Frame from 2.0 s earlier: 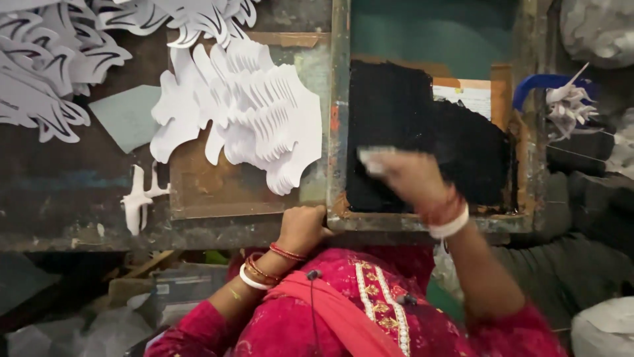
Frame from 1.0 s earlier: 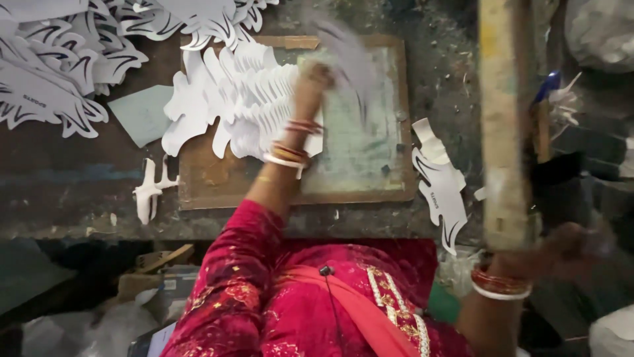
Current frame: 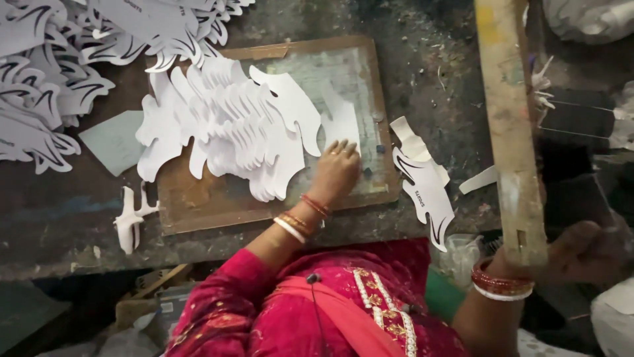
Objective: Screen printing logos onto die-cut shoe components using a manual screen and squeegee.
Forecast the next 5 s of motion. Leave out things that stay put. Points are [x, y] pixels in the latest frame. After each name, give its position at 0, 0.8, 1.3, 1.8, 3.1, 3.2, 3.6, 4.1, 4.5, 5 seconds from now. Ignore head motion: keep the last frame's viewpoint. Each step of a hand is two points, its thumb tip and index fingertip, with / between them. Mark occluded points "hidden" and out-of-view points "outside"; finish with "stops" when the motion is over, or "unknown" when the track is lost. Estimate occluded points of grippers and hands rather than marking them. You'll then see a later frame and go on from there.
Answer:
wooden screen printing frame: [515, 114] [500, 108] [408, 95] [409, 99] [527, 110] [528, 108] [534, 118] [457, 102] [414, 90] [412, 91]
small squeegee: [577, 188] [555, 178] [355, 128] [364, 184] [588, 191] [591, 188] [596, 191] [500, 188] [420, 177] [410, 78]
white die-cut shoe piece: [341, 123] [358, 123] hidden hidden [167, 35] stops
white die-cut shoe piece: [294, 104] [294, 104] [294, 104] [294, 104] [304, 104] [297, 90] [359, 121] [362, 130] stops
left hand: [353, 149]/[350, 144] [374, 180]/[377, 167] [337, 232]/[316, 224] [333, 235]/[315, 227] [306, 103]/[294, 95] [334, 115]/[330, 112] [364, 164]/[375, 152] [372, 216]/[380, 207] [339, 230]/[331, 214] [343, 231]/[329, 221]
right hand: [580, 220]/[584, 226] [567, 206]/[575, 199] [358, 135]/[352, 125] [370, 192]/[354, 184] [589, 246]/[616, 238] [598, 239]/[608, 237] [580, 236]/[613, 234] [494, 199]/[499, 190] [425, 190]/[421, 172] [404, 79]/[416, 75]

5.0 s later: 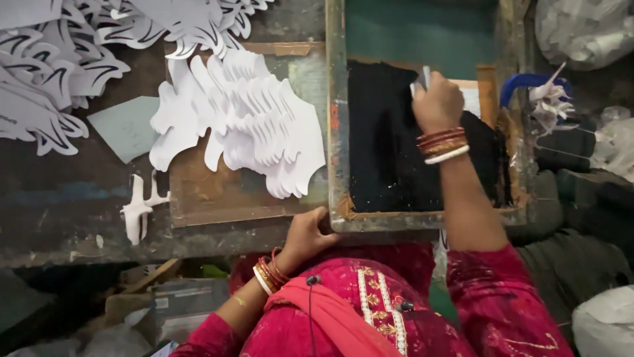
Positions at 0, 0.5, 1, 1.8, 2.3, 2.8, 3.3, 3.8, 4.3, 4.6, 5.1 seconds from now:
wooden screen printing frame: [426, 97] [427, 97] [425, 109] [414, 112] [423, 109] [421, 107] [486, 121] [514, 120] [515, 127] [498, 134] [499, 131]
small squeegee: [422, 82] [369, 102] [375, 197] [461, 152] [364, 81] [381, 209] [531, 207] [565, 200] [567, 202] [557, 206] [557, 201]
white die-cut shoe piece: [307, 137] [307, 137] [307, 137] [307, 137] [307, 137] [307, 137] [307, 137] [307, 137] [357, 95] [338, 96] [374, 119]
white die-cut shoe piece: hidden hidden hidden hidden hidden hidden hidden hidden hidden [298, 89] [309, 99]
left hand: [344, 234]/[330, 223] [343, 237]/[326, 227] [342, 233]/[330, 215] [339, 229]/[320, 219] [338, 236]/[321, 226] [341, 239]/[320, 225] [351, 158]/[350, 156] [277, 86]/[257, 69] [372, 139]/[370, 120] [347, 133]/[344, 130] [364, 164]/[377, 151]
right hand: [416, 83]/[428, 80] [370, 107]/[368, 96] [394, 204]/[374, 205] [472, 164]/[455, 156] [360, 85]/[360, 74] [384, 220]/[376, 205] [532, 227]/[539, 216] [552, 217]/[596, 212] [578, 231]/[595, 231] [566, 232]/[567, 228] [569, 230]/[581, 229]

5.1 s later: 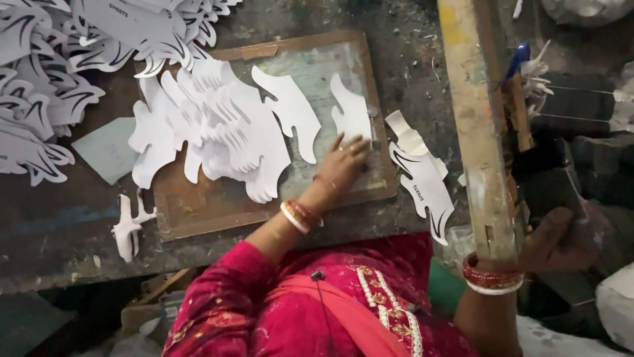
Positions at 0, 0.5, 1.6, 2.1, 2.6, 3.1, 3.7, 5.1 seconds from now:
wooden screen printing frame: [482, 114] [470, 106] [403, 92] [485, 93] [513, 108] [509, 103] [506, 90] [401, 100]
small squeegee: [550, 180] [520, 171] [366, 206] [541, 185] [579, 195] [573, 184] [568, 165] [340, 94]
white die-cut shoe piece: [352, 117] [355, 121] hidden [147, 47] stops
white die-cut shoe piece: [294, 107] [294, 107] [294, 107] [294, 107] [300, 105] [352, 114] [357, 115] hidden
left hand: [358, 162]/[370, 147] [363, 187]/[376, 174] [335, 240]/[320, 225] [331, 122]/[331, 111] [311, 121]/[304, 114] [361, 159]/[369, 147] [367, 155]/[378, 146] [328, 241]/[313, 233]
right hand: [564, 210]/[578, 208] [529, 195]/[537, 190] [377, 220]/[365, 204] [548, 220]/[561, 208] [571, 233]/[596, 227] [576, 229]/[600, 227] [564, 204]/[587, 197] [336, 103]/[331, 94]

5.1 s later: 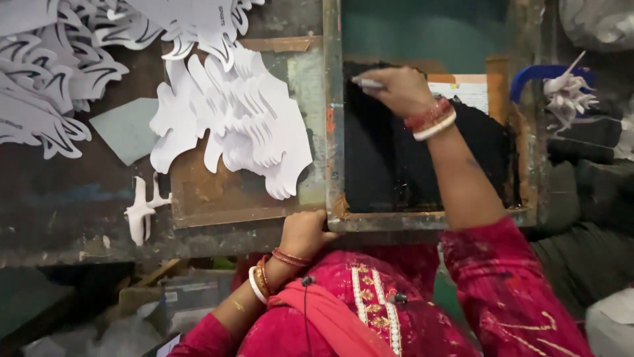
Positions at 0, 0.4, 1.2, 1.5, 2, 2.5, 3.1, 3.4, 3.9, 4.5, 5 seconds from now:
wooden screen printing frame: [430, 97] [436, 91] [537, 119] [558, 132] [556, 131] [546, 144] [545, 141] [483, 111] [432, 99] [464, 99] [542, 108]
small squeegee: [369, 83] [384, 203] hidden hidden [604, 216] [599, 227] [599, 214] [503, 216] [371, 88] [439, 212] [587, 211]
white die-cut shoe piece: hidden hidden [343, 54] [198, 4] stops
white die-cut shoe piece: [294, 137] [294, 137] [293, 127] [293, 125] [362, 85] [371, 89] [380, 111] [377, 126] [377, 126] [377, 126] [388, 121]
left hand: [338, 234]/[322, 225] [343, 235]/[323, 224] [317, 62]/[314, 56] [295, 141]/[290, 126] [377, 128]/[380, 118] [381, 134]/[385, 123] [382, 163]/[389, 154] [378, 213]/[387, 208] [340, 233]/[323, 225] [373, 266]/[377, 238] [369, 98]/[365, 98]
right hand: [364, 92]/[359, 83] [393, 228]/[377, 211] [573, 249]/[604, 251] [585, 259]/[609, 272] [569, 242]/[614, 259] [564, 241]/[610, 259] [613, 242]/[625, 228] [493, 220]/[499, 208] [370, 99]/[365, 88] [432, 229]/[438, 217] [590, 246]/[609, 241]

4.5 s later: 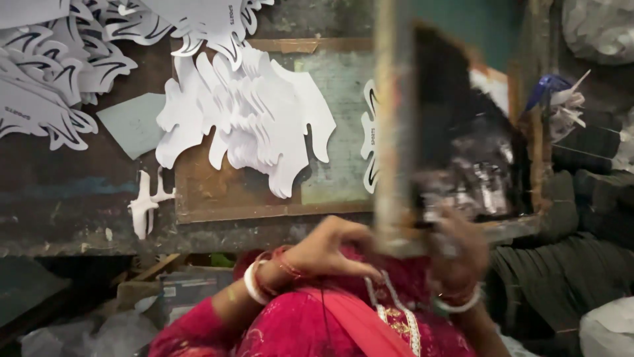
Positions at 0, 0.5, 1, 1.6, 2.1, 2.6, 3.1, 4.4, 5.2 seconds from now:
wooden screen printing frame: [461, 104] [536, 115] [543, 128] [538, 139] [509, 118] [435, 99] [435, 94] [561, 126] [556, 141]
small squeegee: [438, 213] [582, 215] [590, 213] [590, 216] [554, 199] [379, 105] [383, 198] hidden [609, 213]
white die-cut shoe piece: [371, 136] [388, 127] [222, 9] [222, 9] [222, 9] [222, 9] hidden hidden hidden
white die-cut shoe piece: [310, 104] [310, 104] [340, 92] [395, 118] [216, 24] stops
white die-cut shoe piece: hidden hidden [291, 127] [291, 127] [291, 127] [291, 127] [291, 127] [300, 146] [382, 119]
left hand: [373, 265]/[377, 239] [370, 106]/[366, 106] [358, 130]/[362, 122] [388, 163]/[395, 156] [385, 205]/[397, 193] [347, 229]/[330, 219] [343, 230]/[328, 220] [317, 187]/[322, 165] [384, 169]/[394, 157]
right hand: [431, 230]/[436, 217] [586, 249]/[604, 245] [583, 245]/[608, 251] [605, 254]/[612, 245] [552, 218]/[565, 214] [377, 111]/[371, 101] [392, 214]/[375, 196] [561, 238]/[602, 254] [601, 243]/[633, 251]

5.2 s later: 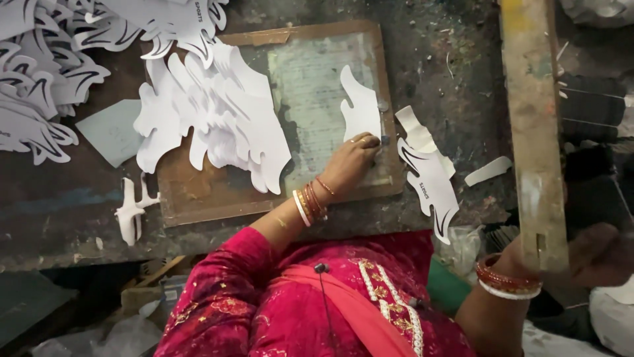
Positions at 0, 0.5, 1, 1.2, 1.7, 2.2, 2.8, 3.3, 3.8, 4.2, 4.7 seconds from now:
wooden screen printing frame: [533, 119] [423, 87] [414, 85] [410, 87] [414, 88] [414, 88] [486, 88] [496, 96] [512, 104] [509, 112] [440, 84]
small squeegee: [589, 188] [384, 182] [397, 98] [395, 184] [352, 74] [369, 204] [535, 183] [549, 182] [566, 178] [564, 183] [444, 198]
white die-cut shoe piece: [362, 111] hidden hidden hidden hidden hidden [367, 115] [176, 17] stops
white die-cut shoe piece: [267, 127] [267, 127] [267, 127] [267, 127] [267, 127] [267, 127] [267, 127] [261, 121] [356, 82] [359, 104] [351, 118]
left hand: [370, 161]/[380, 149] [342, 215]/[341, 211] [338, 226]/[329, 218] [337, 227]/[328, 216] [339, 228]/[317, 221] [341, 230]/[322, 223] [347, 96]/[346, 90] [287, 142]/[276, 130] [365, 126]/[375, 112] [368, 153]/[378, 141] [358, 224]/[367, 214]
right hand: [583, 219]/[616, 225] [402, 191]/[396, 178] [398, 106]/[397, 99] [399, 191]/[395, 177] [351, 84]/[348, 75] [374, 218]/[364, 203] [542, 210]/[544, 194] [527, 228]/[531, 179] [576, 214]/[603, 215] [578, 224]/[594, 224] [438, 196]/[442, 184]

